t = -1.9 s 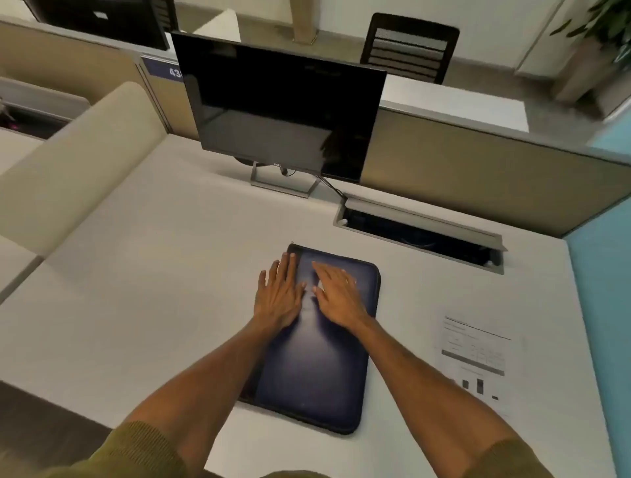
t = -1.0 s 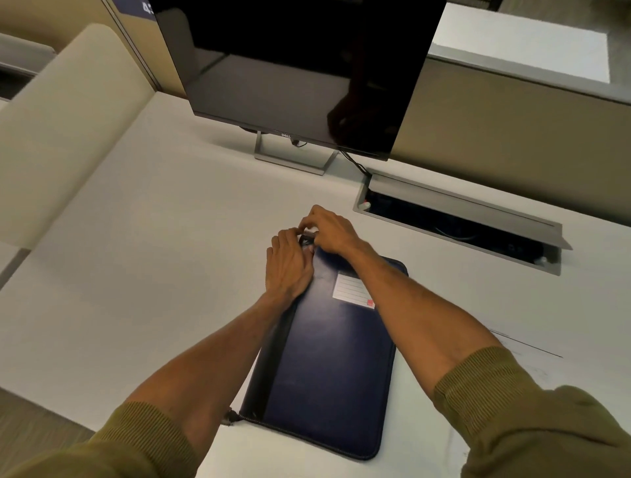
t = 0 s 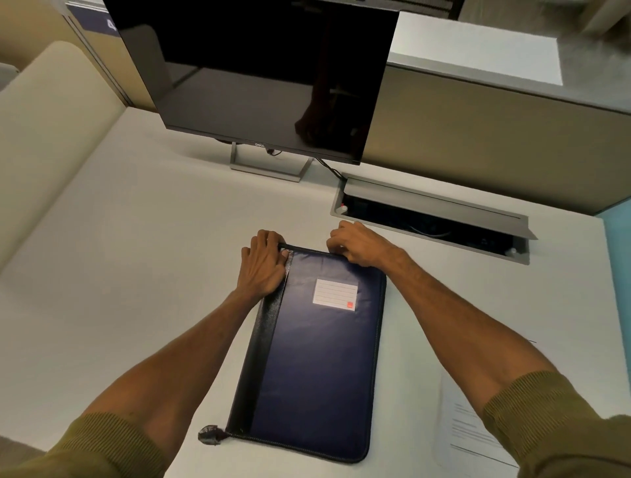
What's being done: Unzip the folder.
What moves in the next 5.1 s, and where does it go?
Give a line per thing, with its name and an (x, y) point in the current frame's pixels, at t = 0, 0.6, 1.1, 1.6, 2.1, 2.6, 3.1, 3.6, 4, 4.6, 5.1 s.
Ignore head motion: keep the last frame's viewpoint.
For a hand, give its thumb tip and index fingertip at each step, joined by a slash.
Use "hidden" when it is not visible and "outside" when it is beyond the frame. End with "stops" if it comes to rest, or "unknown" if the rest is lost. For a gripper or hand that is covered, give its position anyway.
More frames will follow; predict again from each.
left hand: (282, 250)/(280, 247) (279, 251)/(278, 247) (356, 270)/(360, 260) (370, 264)/(364, 260) (361, 256)/(358, 250) (356, 347)/(376, 334) (357, 346)/(379, 330) (356, 347)/(377, 337) (356, 337)/(375, 324) (359, 424)/(377, 404) (366, 419)/(385, 400)
right hand: (338, 248)/(336, 254) (392, 269)/(389, 269) (392, 284)/(391, 284) (389, 286)/(387, 287) (377, 338)/(375, 338) (374, 356)/(375, 351) (373, 393)/(374, 392) (371, 387)/(374, 383) (376, 438)/(377, 439) (371, 438)/(374, 438) (335, 456)/(340, 457)

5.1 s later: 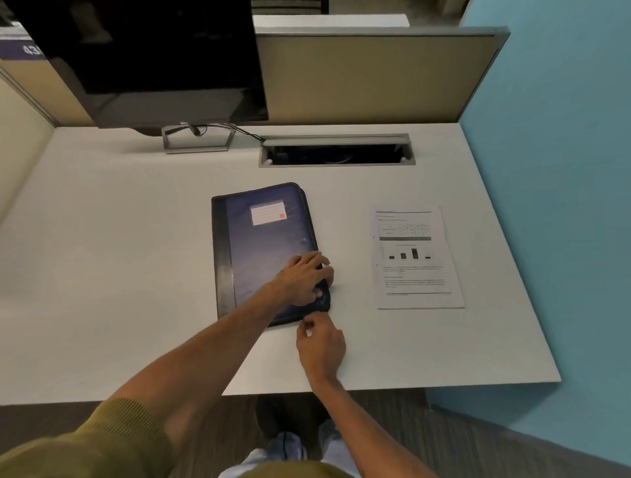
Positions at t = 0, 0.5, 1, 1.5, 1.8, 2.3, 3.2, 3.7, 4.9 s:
navy blue zip folder: (268, 253) (264, 257) (259, 257) (256, 260) (259, 258) (261, 261) (277, 247) stops
left hand: (319, 293)/(330, 277) (283, 288)/(294, 264) (238, 303)/(234, 271) (206, 341)/(208, 308) (196, 339)/(210, 301) (193, 337)/(210, 300) (251, 312)/(268, 283) (243, 303)/(245, 290) (253, 331)/(249, 334)
right hand: (300, 323)/(305, 322) (264, 332)/(266, 330) (240, 340)/(242, 338) (228, 342)/(230, 337) (232, 342)/(235, 337) (231, 343)/(234, 340) (267, 325)/(270, 320) (265, 323)/(269, 322) (273, 317)/(263, 292)

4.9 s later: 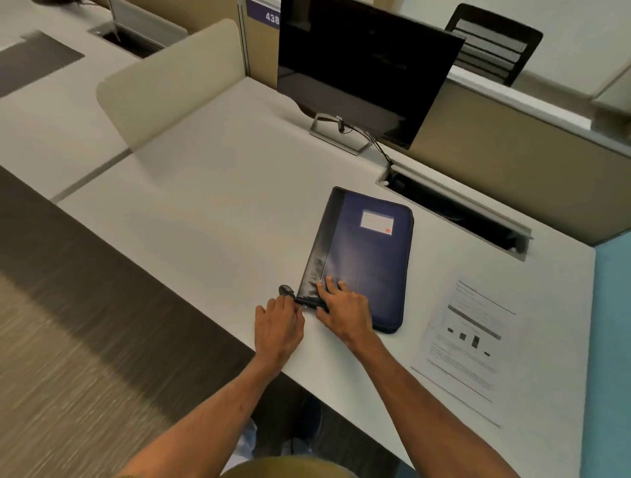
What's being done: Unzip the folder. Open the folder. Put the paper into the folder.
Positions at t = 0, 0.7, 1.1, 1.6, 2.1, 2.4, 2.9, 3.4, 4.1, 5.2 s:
navy blue zip folder: (359, 256) (361, 255) (363, 257) (360, 268) (346, 255) (322, 244) (313, 245) (318, 248) (313, 245) (313, 245)
left hand: (296, 310)/(291, 310) (276, 285)/(274, 279) (319, 268)/(317, 254) (317, 257)/(316, 251) (340, 204)/(348, 202) (307, 184)/(313, 152) (257, 195)/(247, 165) (255, 226)/(246, 207) (295, 239)/(289, 213) (448, 320)/(435, 305)
right hand: (318, 309)/(322, 284) (330, 290)/(337, 292) (377, 300)/(404, 295) (404, 302)/(399, 316) (379, 221)/(353, 233) (301, 216)/(297, 210) (274, 263)/(284, 236) (274, 271)/(285, 247) (310, 277)/(319, 253) (503, 370)/(521, 372)

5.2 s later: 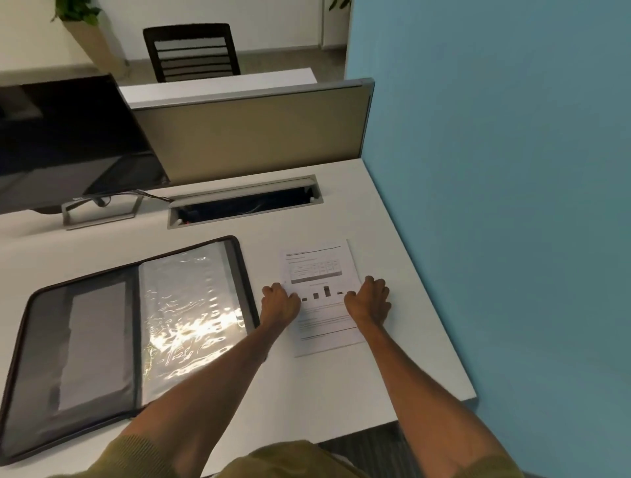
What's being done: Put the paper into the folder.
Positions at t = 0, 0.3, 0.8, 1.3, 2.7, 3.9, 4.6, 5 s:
navy blue zip folder: (138, 335) (138, 335) (138, 335) (138, 335) (138, 335) (156, 340) (153, 348) (151, 345)
printed paper sheet: (322, 295) (324, 295) (314, 293) (300, 249) (203, 254) (179, 187) (188, 176) (167, 174)
left hand: (294, 295)/(281, 290) (292, 296)/(279, 289) (286, 289)/(284, 284) (270, 251)/(271, 239) (167, 268)/(174, 259) (166, 278)/(159, 256) (170, 284)/(170, 258) (167, 275)/(165, 260)
right hand: (353, 295)/(365, 285) (351, 291)/(363, 284) (344, 279)/(348, 283) (330, 240)/(328, 242) (237, 247)/(235, 246) (208, 187)/(209, 192) (216, 181)/(218, 186) (198, 179)/(198, 188)

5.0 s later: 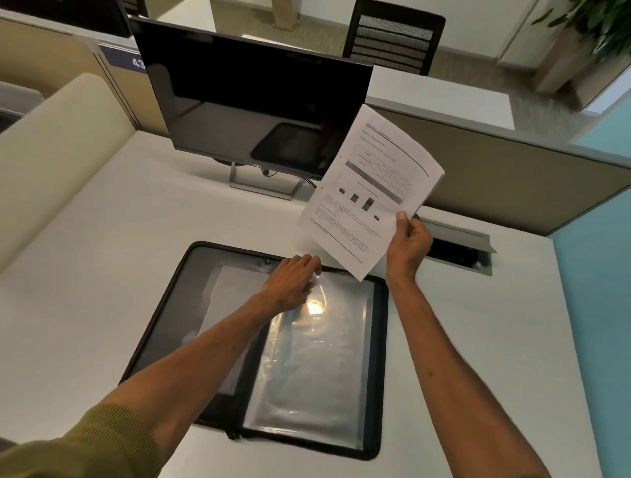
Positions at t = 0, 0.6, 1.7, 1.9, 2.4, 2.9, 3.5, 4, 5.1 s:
printed paper sheet: (371, 194) (332, 206) (345, 220) (343, 219) (345, 218) (340, 224) (333, 258) (329, 282) (324, 316)
left hand: (311, 287)/(317, 273) (325, 283)/(328, 279) (307, 277)/(308, 271) (301, 270)/(300, 263) (298, 266)/(297, 259) (294, 262)/(293, 256) (315, 270)/(312, 263) (314, 272)/(313, 266) (313, 277)/(311, 266)
right hand: (403, 215)/(394, 222) (367, 216)/(360, 224) (378, 223)/(376, 226) (377, 222)/(375, 226) (378, 219)/(376, 218) (371, 222)/(370, 219) (360, 250)/(358, 247) (355, 257)/(356, 252) (367, 266)/(357, 258)

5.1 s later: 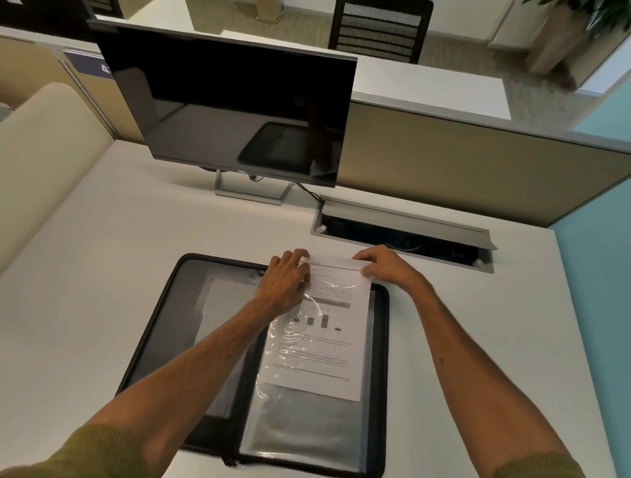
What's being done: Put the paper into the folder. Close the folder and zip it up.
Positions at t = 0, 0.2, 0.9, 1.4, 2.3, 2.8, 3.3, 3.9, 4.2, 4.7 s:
navy blue zip folder: (256, 359) (257, 359) (257, 358) (256, 359) (256, 365) (252, 366) (247, 398) (305, 446) (321, 411) (334, 376)
printed paper sheet: (321, 325) (322, 325) (311, 365) (310, 373) (328, 357) (328, 357) (328, 357) (328, 357) (328, 357) hidden
left hand: (308, 286)/(305, 275) (308, 285)/(306, 271) (307, 284)/(306, 276) (307, 284)/(307, 277) (181, 338)/(171, 312) (143, 333)/(136, 313) (109, 309)/(129, 306) (264, 332)/(284, 307) (329, 363)/(335, 323) (326, 388)/(324, 348)
right hand: (363, 272)/(352, 264) (343, 261)/(336, 255) (318, 281)/(328, 291) (335, 298)/(330, 291) (252, 351)/(244, 318) (238, 357)/(240, 320) (223, 337)/(236, 318) (284, 346)/(295, 349) (354, 359)/(366, 356) (398, 385)/(400, 377)

